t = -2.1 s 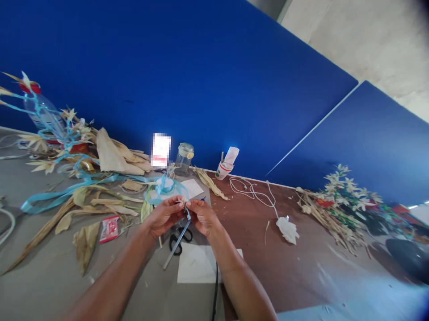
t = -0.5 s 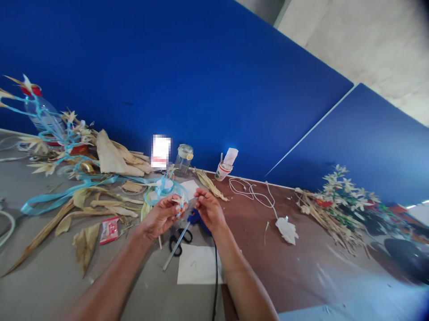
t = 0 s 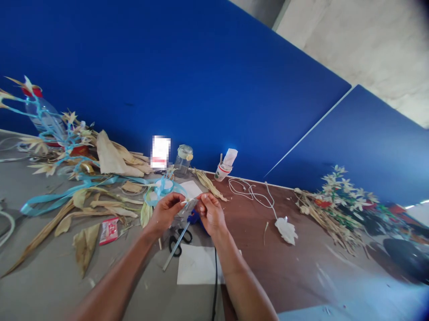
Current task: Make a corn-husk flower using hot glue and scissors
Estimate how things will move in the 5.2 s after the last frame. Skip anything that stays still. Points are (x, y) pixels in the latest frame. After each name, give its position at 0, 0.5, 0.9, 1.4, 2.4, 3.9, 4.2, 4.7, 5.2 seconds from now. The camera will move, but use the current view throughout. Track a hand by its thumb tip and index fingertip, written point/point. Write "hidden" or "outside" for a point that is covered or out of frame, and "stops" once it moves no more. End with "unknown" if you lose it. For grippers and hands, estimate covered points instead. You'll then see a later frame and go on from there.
left hand: (187, 203)/(183, 201) (187, 204)/(185, 201) (186, 201)/(182, 199) (183, 200)/(180, 197) (185, 205)/(183, 201) (189, 212)/(189, 210) stops
right hand: (204, 194)/(199, 200) (194, 199)/(195, 206) (192, 200)/(193, 206) (199, 197)/(196, 201) (196, 200)/(197, 204) (195, 202)/(194, 205) (195, 203)/(197, 206) (193, 204)/(195, 206) (192, 206)/(193, 204)

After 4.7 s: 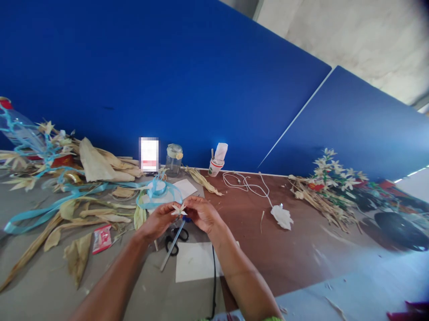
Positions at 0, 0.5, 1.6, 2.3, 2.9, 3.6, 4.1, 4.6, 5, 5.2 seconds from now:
small corn-husk flower: (180, 210) (179, 209) (172, 206) (166, 203) (167, 200) stops
blue hot glue gun: (187, 218) (187, 218) (187, 218) (187, 218) (187, 218) (187, 218) (191, 214) (204, 201) (192, 208) (194, 208)
left hand: (180, 214)/(181, 211) (178, 212)/(179, 210) (173, 210)/(173, 207) (168, 203)/(166, 201) (169, 200)/(167, 199) stops
right hand: (183, 203)/(186, 205) (182, 205)/(183, 203) (190, 195)/(191, 205) (186, 200)/(186, 198) (186, 200)/(186, 205) (190, 200)/(191, 190) (198, 228)/(199, 216) (208, 209)/(201, 207) (195, 221)/(186, 218) (196, 218)/(188, 219)

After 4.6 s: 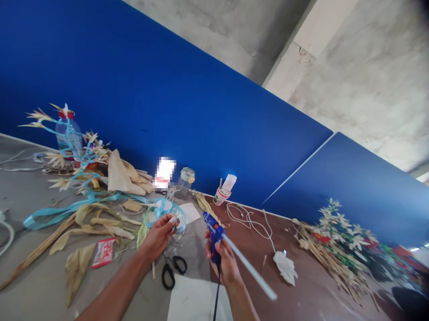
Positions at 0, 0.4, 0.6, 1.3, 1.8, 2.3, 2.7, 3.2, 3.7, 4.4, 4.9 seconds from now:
small corn-husk flower: (174, 220) (174, 220) (174, 221) (180, 221) (182, 221) (182, 222) (181, 220) (177, 216) (178, 218) (177, 223) (180, 226)
blue hot glue gun: (214, 232) (203, 237) (204, 238) (203, 238) (202, 240) (204, 239) (205, 237) (195, 242) (201, 237) (201, 242) (199, 243)
left hand: (178, 221)/(173, 221) (178, 220)/(174, 220) (177, 219)/(174, 220) (182, 223)/(179, 223) (184, 223)/(181, 220) (183, 222)/(181, 222) (180, 221)/(179, 220) (178, 222)/(179, 216) (179, 222)/(181, 217) (177, 218)/(178, 219) (180, 222)/(181, 223)
right hand: (216, 240)/(207, 236) (202, 251)/(192, 246) (204, 249)/(194, 247) (203, 250)/(194, 249) (200, 249)/(191, 249) (201, 248)/(192, 247) (201, 244)/(196, 244) (198, 254)/(198, 246) (197, 247)/(201, 246) (199, 254)/(191, 252) (198, 254)/(189, 255)

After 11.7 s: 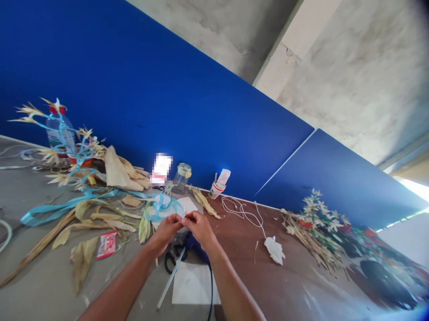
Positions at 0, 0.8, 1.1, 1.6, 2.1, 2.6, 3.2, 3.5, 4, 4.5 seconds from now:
small corn-husk flower: (182, 218) (187, 191) (175, 186) (170, 187) (170, 188) (170, 184) stops
blue hot glue gun: (192, 243) (192, 243) (192, 243) (192, 243) (192, 243) (192, 243) (191, 238) (192, 232) (197, 218) (197, 218)
left hand: (189, 222)/(182, 224) (167, 204)/(170, 206) (162, 208)/(166, 205) (161, 217)/(165, 207) (161, 217)/(164, 208) (162, 217)/(166, 208) (162, 212)/(165, 210) (162, 209)/(163, 211) (151, 202)/(153, 202) (159, 205)/(161, 203)
right hand: (181, 220)/(182, 219) (183, 194)/(186, 198) (177, 188)/(177, 191) (172, 191)/(171, 193) (173, 192)/(172, 194) (177, 194)/(181, 196) (195, 253)/(195, 230) (202, 247)/(200, 223) (205, 231)/(204, 219) (178, 233)/(179, 235)

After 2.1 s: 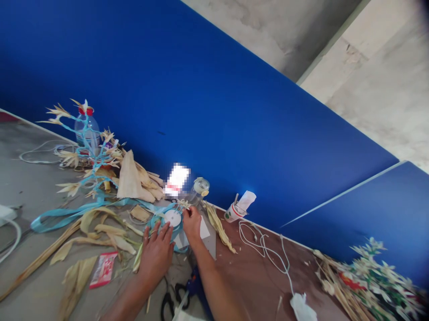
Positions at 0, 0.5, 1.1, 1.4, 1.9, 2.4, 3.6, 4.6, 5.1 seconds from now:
blue hot glue gun: (194, 284) (194, 284) (199, 280) (200, 275) (210, 262) stops
left hand: (168, 240)/(173, 227) (169, 240)/(175, 228) (170, 235)/(174, 232) (170, 232)/(171, 233) (160, 224)/(162, 223) (167, 230)/(170, 227) (171, 235)/(176, 235) (187, 245)/(187, 245) (172, 228)/(173, 227)
right hand: (186, 209)/(184, 211) (190, 215)/(193, 217) (200, 297)/(205, 263) (210, 292)/(212, 257) (217, 271)/(217, 253) (184, 265)/(185, 266) (182, 260)/(181, 257) (188, 257)/(185, 260) (199, 253)/(196, 251)

